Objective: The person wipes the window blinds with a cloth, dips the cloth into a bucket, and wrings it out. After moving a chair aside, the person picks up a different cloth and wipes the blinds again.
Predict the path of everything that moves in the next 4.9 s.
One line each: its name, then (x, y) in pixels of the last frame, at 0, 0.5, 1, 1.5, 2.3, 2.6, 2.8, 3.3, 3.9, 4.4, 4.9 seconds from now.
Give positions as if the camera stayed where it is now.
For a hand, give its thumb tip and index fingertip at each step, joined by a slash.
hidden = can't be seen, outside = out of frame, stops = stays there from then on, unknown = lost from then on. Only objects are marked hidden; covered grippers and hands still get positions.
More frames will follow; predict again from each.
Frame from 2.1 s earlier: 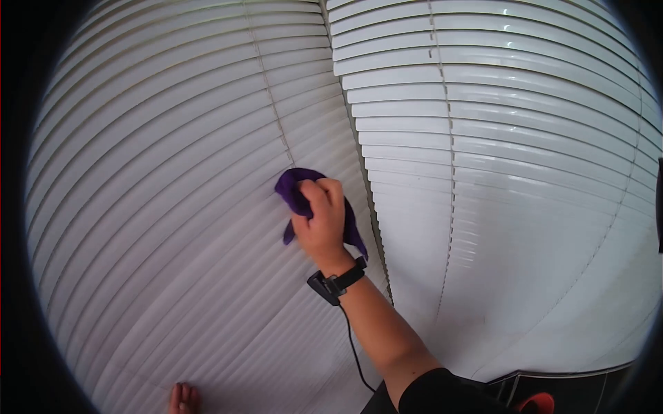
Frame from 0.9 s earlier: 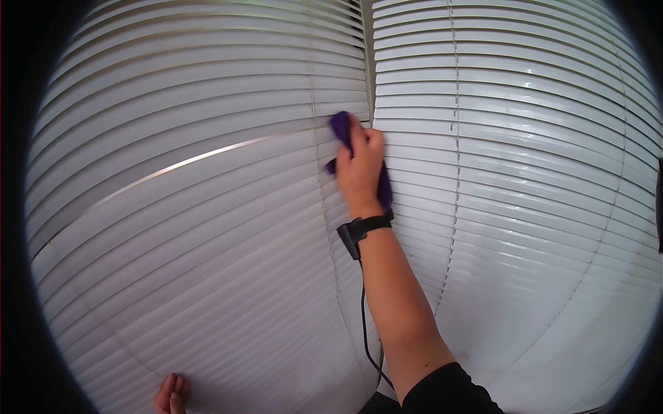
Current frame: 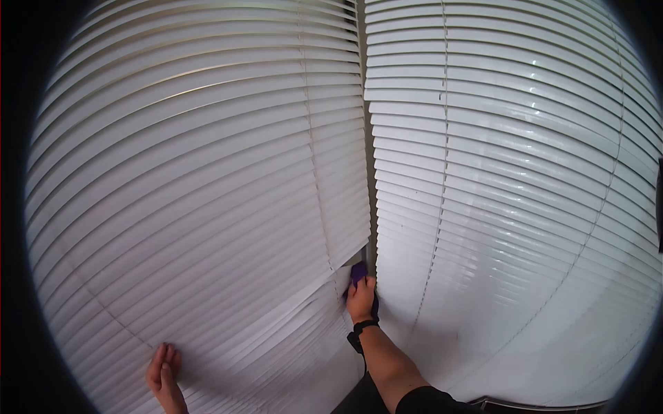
purple cloth: (358, 277) (376, 332) (377, 336) (355, 344) (296, 363) (152, 378) (141, 361) (190, 384) outside outside (186, 413)
left hand: (165, 363)/(164, 344) (166, 364)/(163, 345) (172, 397)/(169, 379) outside outside unknown
right hand: (353, 285)/(358, 273) (378, 331)/(383, 319) (379, 333)/(383, 316) (358, 336)/(362, 319) (298, 368)/(310, 335) (164, 386)/(141, 370) (159, 372)/(133, 358) (196, 394)/(183, 388) outside outside outside/(186, 405)

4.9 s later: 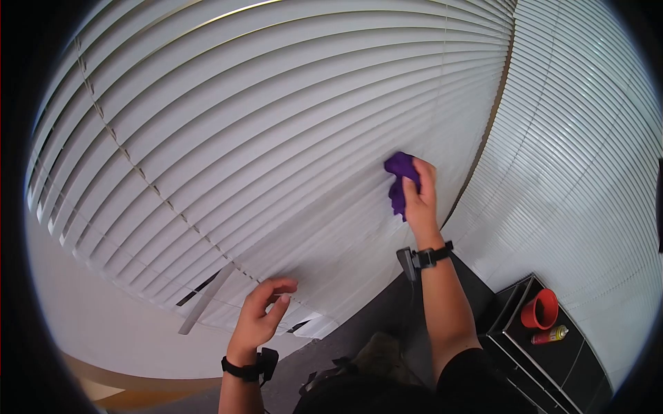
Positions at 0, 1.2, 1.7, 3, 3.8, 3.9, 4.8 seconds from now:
purple cloth: (401, 179) (392, 253) (334, 214) (328, 252) (364, 312) (365, 321) (358, 356)
left hand: (287, 298)/(292, 286) (273, 265)/(271, 250) (273, 266)/(271, 249) (281, 292)/(284, 274) (275, 354)/(280, 340) (271, 352)/(270, 335) (269, 350)/(259, 334)
right hand: (406, 179)/(412, 162) (396, 250)/(398, 245) (314, 220)/(330, 206) (308, 258)/(338, 240) (369, 307)/(363, 296) (371, 314)/(367, 302) (366, 346)/(362, 336)

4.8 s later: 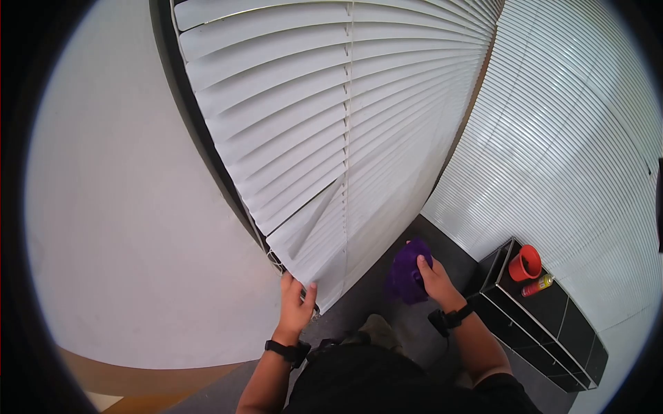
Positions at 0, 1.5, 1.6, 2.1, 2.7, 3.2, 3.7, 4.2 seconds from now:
purple cloth: (409, 272) (402, 232) (400, 244) (391, 262) (370, 276) (470, 136) (468, 49) outside
left hand: (318, 288)/(307, 270) (312, 309)/(305, 307) (338, 299)/(330, 283) (367, 264)/(372, 255) (365, 288)/(374, 266) (342, 230)/(349, 199) (219, 187)/(217, 123) (161, 116)/(181, 18)
right hand: (419, 255)/(408, 254) (410, 214)/(399, 218) (398, 228)/(389, 227) (423, 245)/(405, 227) (369, 280)/(359, 248) (487, 139)/(482, 113) (478, 50)/(488, 37) outside

